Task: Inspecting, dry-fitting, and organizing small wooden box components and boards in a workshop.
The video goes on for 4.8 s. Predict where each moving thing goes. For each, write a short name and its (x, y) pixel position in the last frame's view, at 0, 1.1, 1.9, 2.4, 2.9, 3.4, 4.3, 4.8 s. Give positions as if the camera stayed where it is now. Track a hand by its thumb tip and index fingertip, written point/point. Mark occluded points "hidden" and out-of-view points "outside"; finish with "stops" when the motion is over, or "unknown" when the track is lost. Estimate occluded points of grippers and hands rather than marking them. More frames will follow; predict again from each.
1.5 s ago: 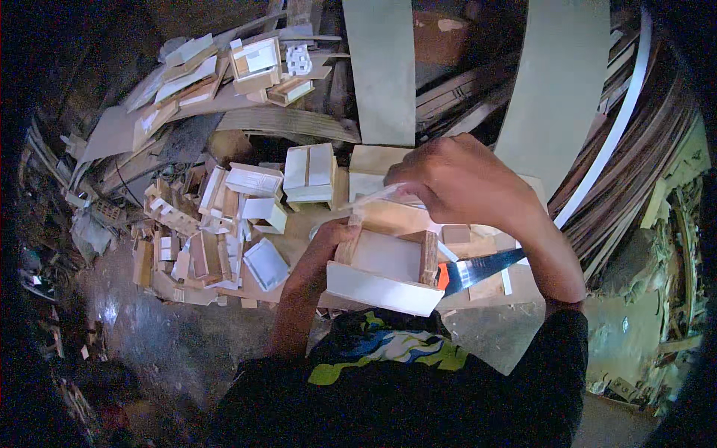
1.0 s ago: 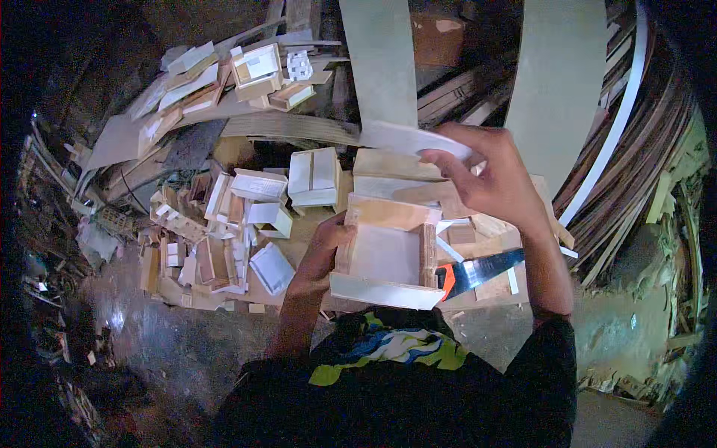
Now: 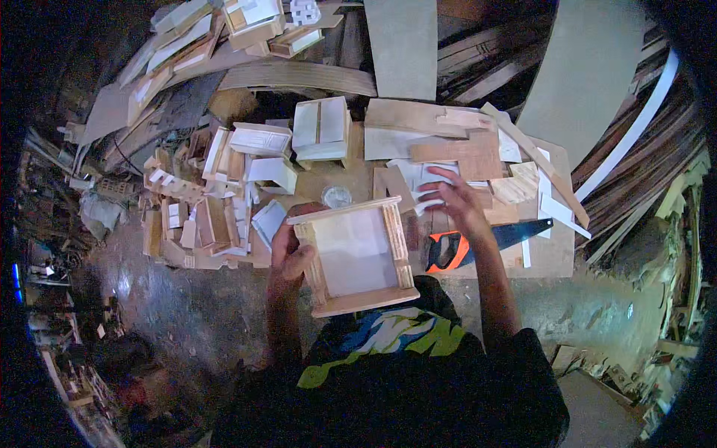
small open wooden box with white panels: (354, 256) (376, 253) (380, 290) (380, 308) (415, 267) (455, 273) (451, 307) (475, 310)
left hand: (313, 249)/(317, 207) (340, 237)/(329, 200) (340, 289)/(321, 231) (328, 308)/(317, 257) (381, 319)/(343, 216) (418, 307)/(394, 243) (414, 336)/(401, 285) (420, 304)/(409, 280)
right hand: (444, 194)/(439, 172) (415, 232)/(420, 198) (424, 284)/(436, 231) (428, 313)/(439, 250) (444, 232)/(429, 193) (475, 252)/(441, 236) (453, 234)/(405, 239) (486, 254)/(436, 275)

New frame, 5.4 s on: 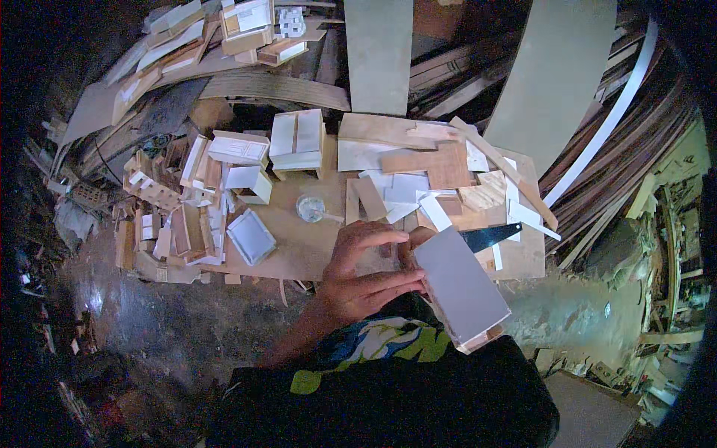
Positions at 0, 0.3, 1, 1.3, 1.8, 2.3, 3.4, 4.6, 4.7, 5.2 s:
small open wooden box with white panels: (460, 289) (443, 287) (387, 259) (365, 240) (352, 244) (337, 268) (318, 268) (310, 271) (316, 272) (327, 330)
left hand: (408, 286)/(414, 271) (393, 272)/(395, 256) (338, 228)/(331, 210) (328, 228)/(311, 190) (313, 241)/(299, 202) (287, 295)/(280, 238) (279, 265)/(272, 224) (284, 256)/(284, 207) (288, 264)/(286, 214) (277, 338)/(299, 281)
right hand: (448, 242)/(401, 255) (421, 239)/(376, 238) (397, 228)/(380, 212) (398, 218)/(389, 200) (371, 240)/(378, 207) (356, 258)/(354, 235) (331, 264)/(343, 233) (337, 280)/(354, 227) (339, 291)/(360, 229) (337, 370)/(371, 287)

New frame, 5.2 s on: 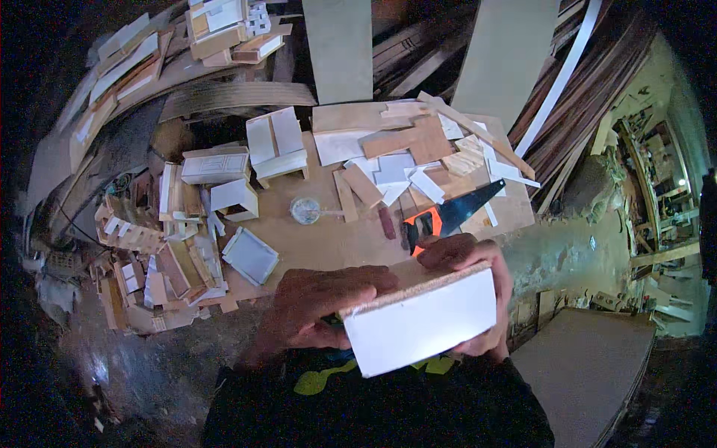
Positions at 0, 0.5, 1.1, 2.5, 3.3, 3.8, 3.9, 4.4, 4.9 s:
small open wooden box with white panels: (420, 317) (421, 311) (429, 258) (361, 256) (359, 258) (366, 261) (368, 264) (369, 275) (368, 276)
left hand: (355, 348)/(371, 278) (354, 355)/(385, 286) (380, 313)/(386, 225) (320, 235)/(318, 216) (316, 235)/(318, 213) (323, 238)/(325, 216) (325, 239)/(327, 216) (327, 252)/(333, 231) (324, 252)/(329, 233)
right hand: (451, 349)/(453, 259) (451, 349)/(464, 260) (483, 269)/(449, 205) (398, 245)/(391, 226) (393, 248)/(398, 210) (401, 253)/(405, 216) (402, 253)/(407, 215) (399, 268)/(393, 229) (398, 270)/(390, 235)

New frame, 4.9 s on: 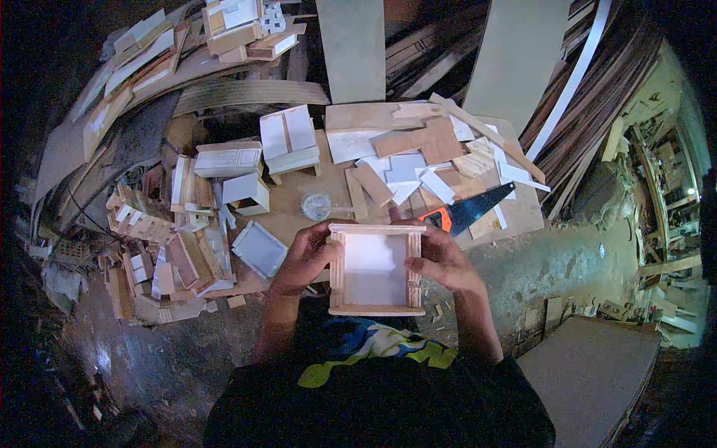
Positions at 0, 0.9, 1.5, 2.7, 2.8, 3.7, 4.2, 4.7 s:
small open wooden box with white panels: (376, 269) (391, 222) (458, 116) (457, 132) (455, 140) (419, 193) (370, 238) (342, 252)
left hand: (334, 244)/(341, 226) (342, 194)/(348, 180) (292, 222)/(297, 228) (293, 236)/(310, 248) (305, 226)/(319, 236) (340, 211)/(340, 215) (282, 262)/(292, 256) (294, 307)/(291, 303)
right hand: (406, 264)/(400, 229) (422, 219)/(420, 194) (493, 143)/(496, 109) (491, 137)/(486, 122) (490, 142)/(483, 127) (452, 183)/(436, 177) (387, 226)/(384, 226) (352, 243)/(352, 239)

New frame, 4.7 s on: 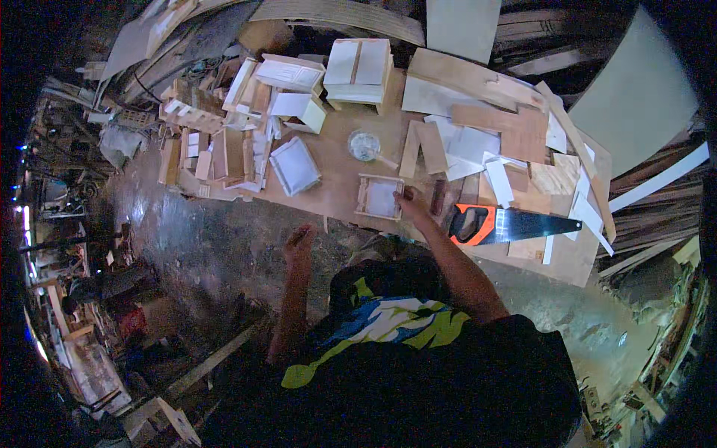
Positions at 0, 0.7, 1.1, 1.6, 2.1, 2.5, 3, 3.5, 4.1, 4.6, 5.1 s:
small open wooden box with white panels: (381, 198) (366, 202) (329, 196) (341, 93) (361, 63) (362, 65) (367, 65) (369, 66) (362, 64) stops
left hand: (307, 230)/(307, 225) (297, 206)/(300, 205) (299, 200)/(303, 200) (280, 216)/(287, 221) (285, 275)/(292, 280) (291, 283)/(299, 287) (277, 293)/(288, 294) (287, 266)/(295, 268) (288, 264)/(303, 267) (293, 232)/(305, 232) (301, 247)/(308, 249)
right hand: (394, 194)/(397, 189) (399, 200)/(403, 197) (387, 190)/(383, 183) (408, 79)/(405, 78) (398, 54)/(397, 57) (401, 58)/(401, 61) (420, 63)/(420, 68) (406, 63)/(406, 63) (405, 59)/(407, 64) (438, 96)/(438, 97) (445, 260)/(441, 267)

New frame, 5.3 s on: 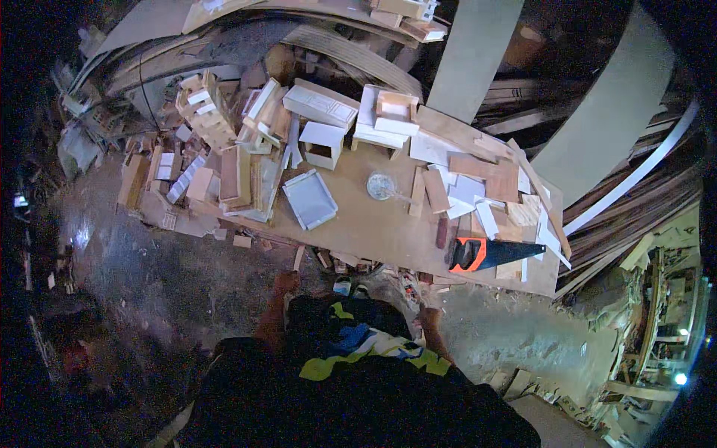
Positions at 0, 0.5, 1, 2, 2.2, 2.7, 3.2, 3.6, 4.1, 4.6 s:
left hand: (286, 270)/(295, 272) (308, 283)/(306, 281) (306, 269)/(303, 269) (278, 287)/(291, 296) (274, 285)/(293, 291) (287, 274)/(299, 286) (280, 298)/(293, 308) (299, 338)/(312, 343) (300, 325)/(310, 325) (348, 373)/(356, 361)
right hand: (423, 305)/(417, 312) (416, 303)/(413, 305) (426, 303)/(424, 307) (419, 312)/(423, 317) (423, 314)/(427, 322) (423, 289)/(420, 294) (430, 207)/(427, 209) (415, 137)/(411, 144) (382, 151)/(378, 148) (375, 151)/(369, 153)

